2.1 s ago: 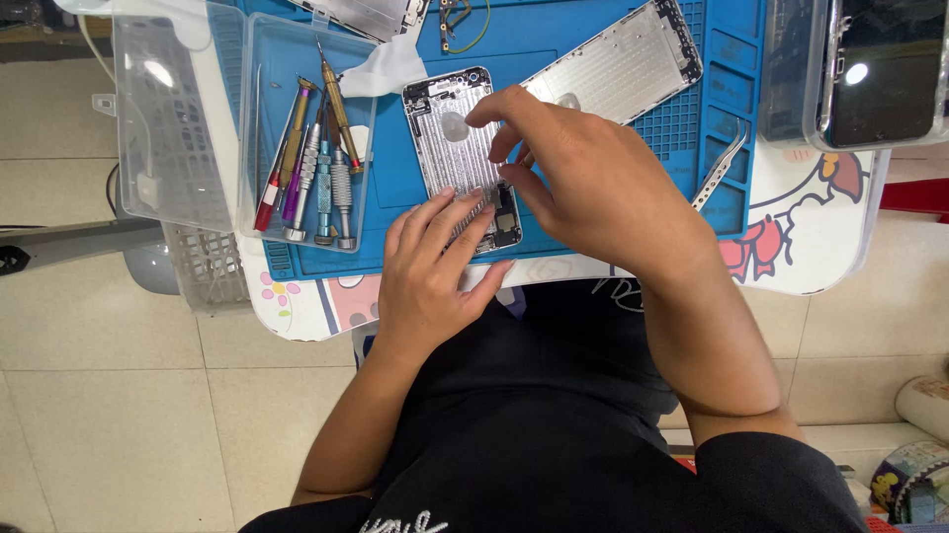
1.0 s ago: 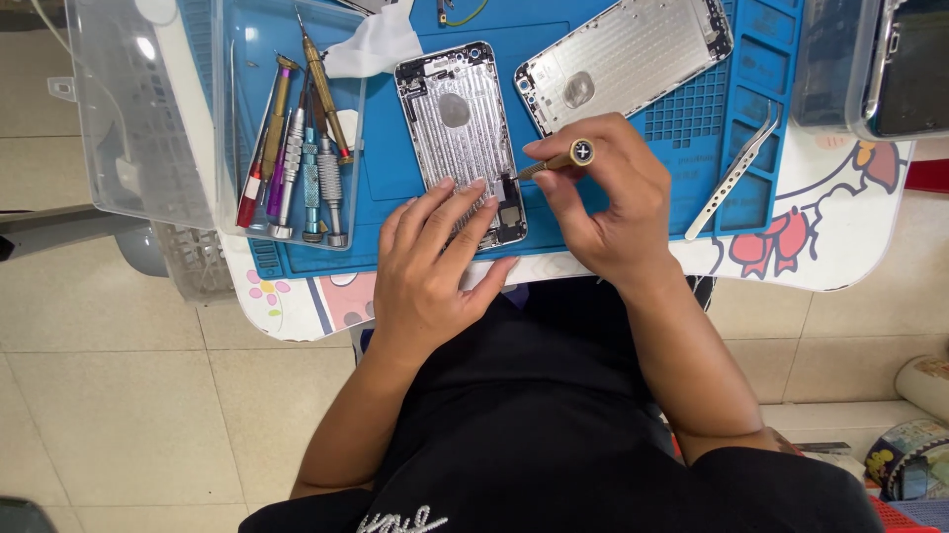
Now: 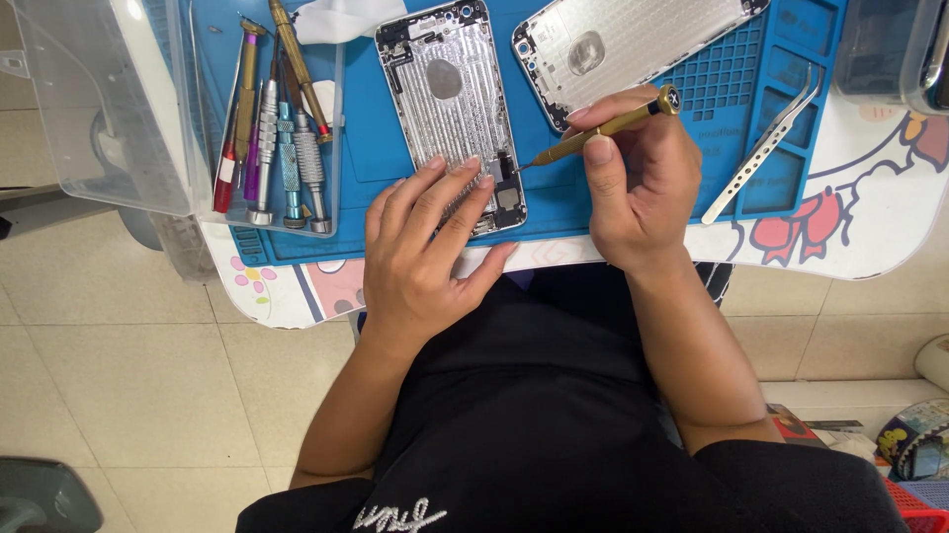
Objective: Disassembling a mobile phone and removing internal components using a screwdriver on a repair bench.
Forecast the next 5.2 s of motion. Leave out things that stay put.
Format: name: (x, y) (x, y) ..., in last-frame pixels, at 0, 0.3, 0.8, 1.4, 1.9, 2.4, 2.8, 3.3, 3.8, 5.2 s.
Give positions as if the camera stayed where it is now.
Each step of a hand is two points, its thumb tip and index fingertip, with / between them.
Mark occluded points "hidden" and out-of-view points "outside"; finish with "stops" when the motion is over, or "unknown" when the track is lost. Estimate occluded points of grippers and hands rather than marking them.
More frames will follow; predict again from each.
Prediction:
gold precision screwdriver: (599, 132) (595, 135) (582, 136) (577, 137) (574, 137) (575, 136) (605, 125) (603, 125) (601, 131) (559, 162)
left hand: (512, 245)/(488, 182) (514, 245)/(488, 183) (512, 244)/(488, 182) (513, 246)/(490, 185) (513, 247)/(490, 186) (514, 247)/(489, 185) (513, 247)/(498, 192) (525, 258)/(517, 203) (508, 250)/(494, 190) (508, 239)/(479, 179)
right hand: (593, 137)/(593, 125) (590, 137)/(582, 128) (574, 136)/(567, 140) (568, 141)/(557, 134) (565, 141)/(557, 134) (564, 137)/(557, 133) (601, 123)/(591, 125) (598, 123)/(589, 126) (598, 128)/(592, 127) (545, 158)/(553, 144)

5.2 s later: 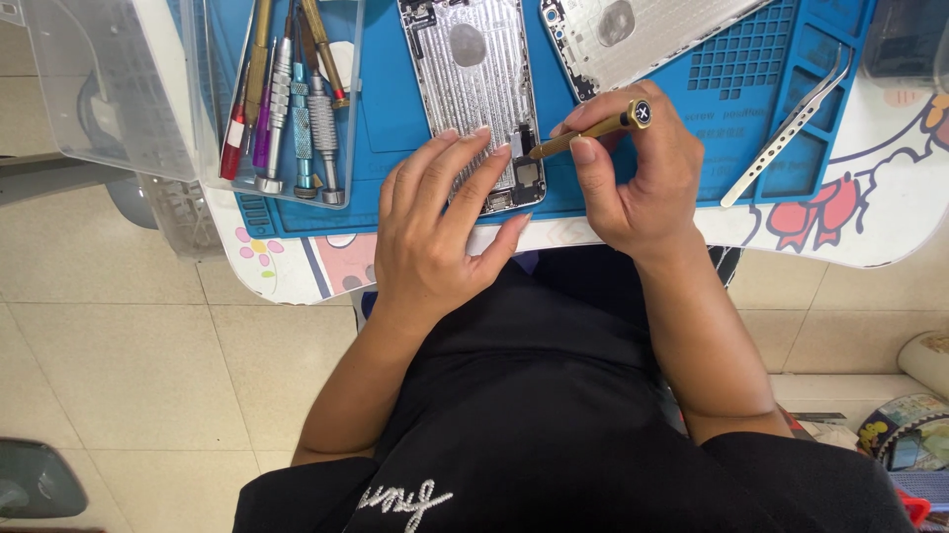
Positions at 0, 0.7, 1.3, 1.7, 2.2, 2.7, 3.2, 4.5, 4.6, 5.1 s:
gold precision screwdriver: (587, 133) (580, 134) (543, 148) (514, 159) (545, 149) (536, 150) (527, 150) (639, 139) (648, 139) (636, 172)
right hand: (573, 128)/(582, 114) (569, 128)/(573, 118) (496, 158)/(552, 145) (511, 172)/(528, 139) (521, 169)/(540, 137) (513, 140)/(534, 124) (515, 154)/(507, 123) (599, 158)/(633, 28) (612, 145)/(666, 24) (603, 161)/(690, 110)

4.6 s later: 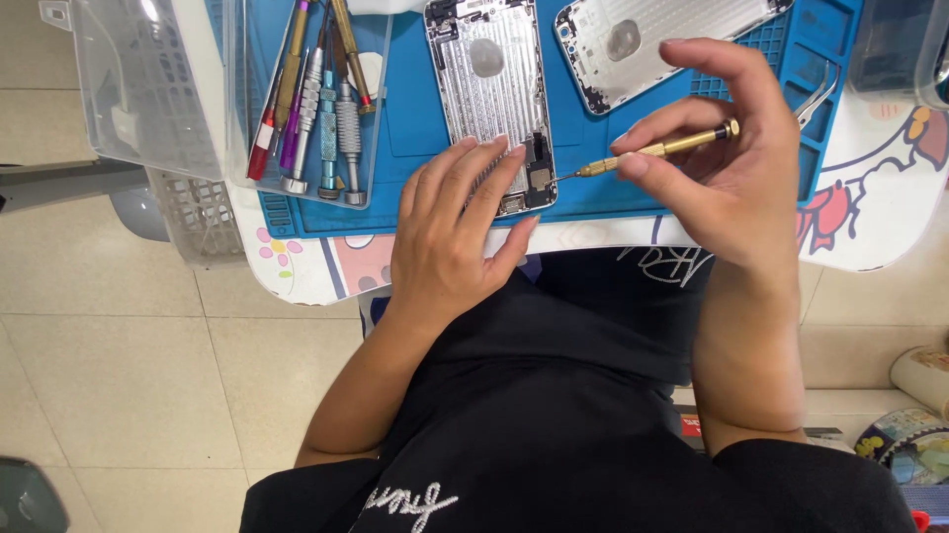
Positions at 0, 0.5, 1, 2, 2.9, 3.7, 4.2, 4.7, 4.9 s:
gold precision screwdriver: (655, 151) (642, 182) (635, 184) (639, 175) (628, 190) (636, 189) (632, 191) (621, 187) (620, 188)
right hand: (622, 155)/(672, 51) (611, 172)/(692, 126) (600, 175)/(676, 127) (612, 166)/(685, 125) (602, 215)/(741, 122) (617, 215)/(726, 147) (615, 216)/(701, 165) (604, 210)/(684, 162) (599, 210)/(679, 164)

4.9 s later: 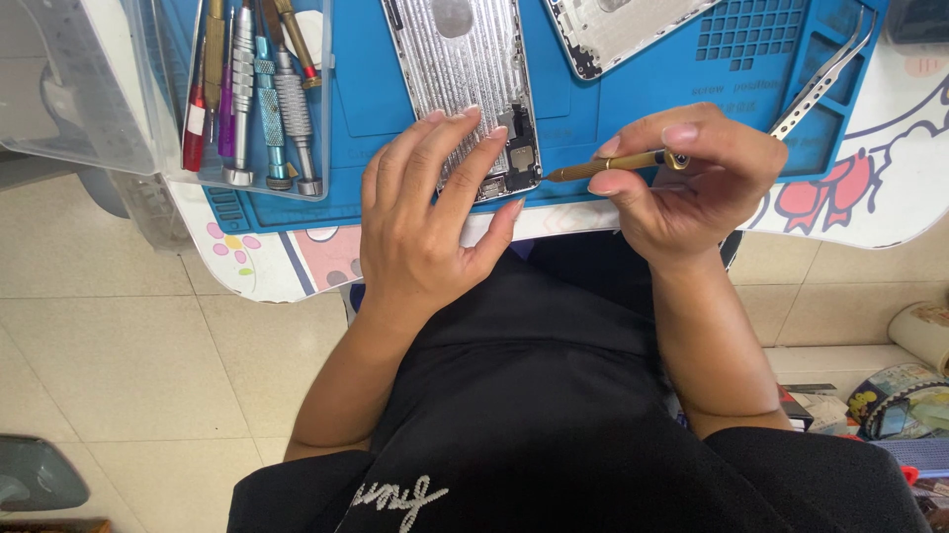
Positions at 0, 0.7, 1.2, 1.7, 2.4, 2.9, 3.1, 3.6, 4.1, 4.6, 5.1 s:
gold precision screwdriver: (614, 164) hidden hidden hidden hidden (619, 177) (629, 177) (658, 174) (647, 155) stops
right hand: (591, 191)/(686, 134) (537, 199)/(571, 184) (530, 200)/(530, 166) (547, 199)/(558, 177) (542, 194)/(556, 175) (554, 193)/(540, 161) (579, 204)/(529, 189) (616, 186)/(621, 109) (615, 147)/(676, 101) (611, 141)/(671, 109) (606, 140)/(664, 107)

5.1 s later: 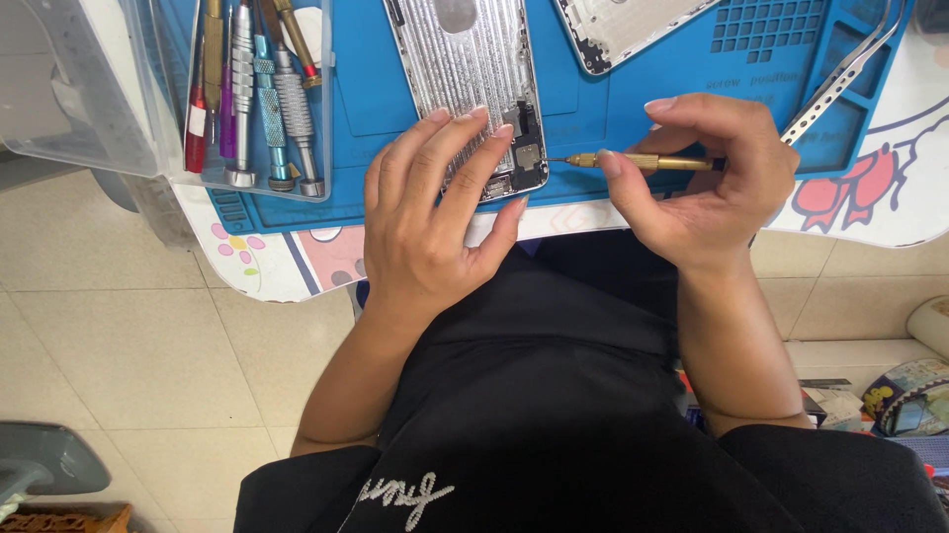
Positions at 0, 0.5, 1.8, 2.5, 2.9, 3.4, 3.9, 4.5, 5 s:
gold precision screwdriver: (647, 161) (647, 162) (649, 162) (640, 174) (601, 174) (587, 178) (582, 183) (530, 206) hidden
left hand: (520, 200)/(502, 134) (518, 203)/(500, 137) (515, 202)/(496, 137) (516, 200)/(494, 127) (516, 198)/(494, 125) (516, 198)/(494, 128) (515, 199)/(492, 127) (502, 205)/(486, 131) (505, 206)/(483, 136)
right hand: (610, 143)/(671, 110) (613, 142)/(675, 103) (632, 149)/(683, 139) (637, 198)/(643, 154) (576, 194)/(580, 162) (559, 189)/(570, 165) (538, 195)/(561, 174) (508, 220)/(517, 193) (486, 203)/(529, 189)

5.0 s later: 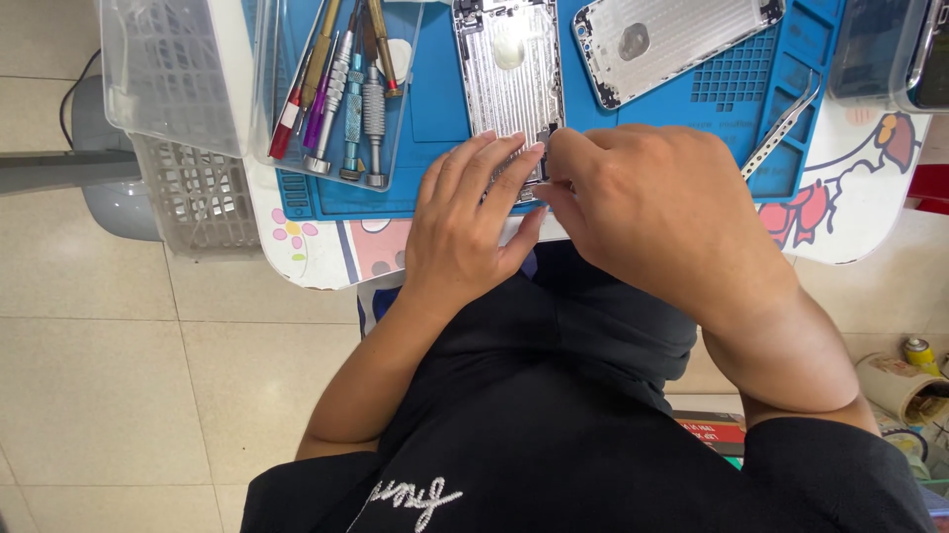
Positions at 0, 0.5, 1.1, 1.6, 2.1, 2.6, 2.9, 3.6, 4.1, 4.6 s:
gold precision screwdriver: hidden hidden hidden hidden hidden (685, 155) (648, 153) (623, 163) (633, 161) (636, 157)
right hand: (544, 190)/(582, 179) (553, 190)/(550, 151) (553, 193)/(554, 156) (541, 185)/(547, 141) (590, 186)/(543, 141) (646, 162)/(691, 84) (615, 153)/(658, 110) (627, 162)/(653, 120) (641, 159)/(671, 113) (648, 157)/(679, 107)

